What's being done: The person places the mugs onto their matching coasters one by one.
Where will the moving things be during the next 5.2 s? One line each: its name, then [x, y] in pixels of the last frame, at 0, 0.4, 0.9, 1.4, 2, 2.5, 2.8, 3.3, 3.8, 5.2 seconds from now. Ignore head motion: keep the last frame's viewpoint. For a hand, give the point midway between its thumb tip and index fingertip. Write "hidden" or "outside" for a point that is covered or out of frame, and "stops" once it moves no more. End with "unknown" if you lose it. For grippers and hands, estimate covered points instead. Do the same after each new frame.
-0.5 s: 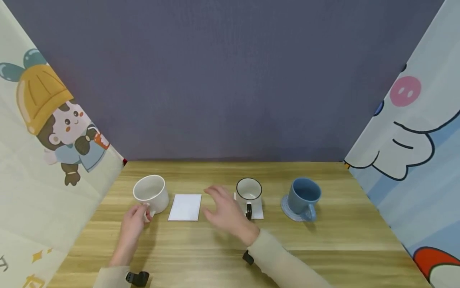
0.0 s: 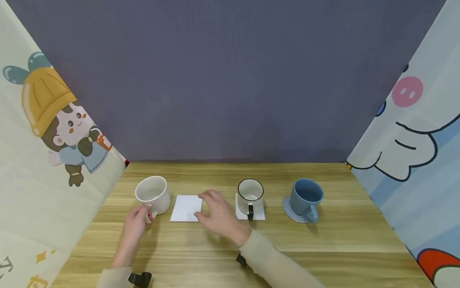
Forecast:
large white mug: [153, 196] [153, 196] [153, 196] [153, 196] [153, 196] [154, 195] [154, 195] [154, 195] [163, 196] [182, 197]
left hand: [149, 212] [149, 212] [150, 211] [150, 211] [149, 211] [148, 211] [147, 211] [149, 212] [157, 213] [176, 215]

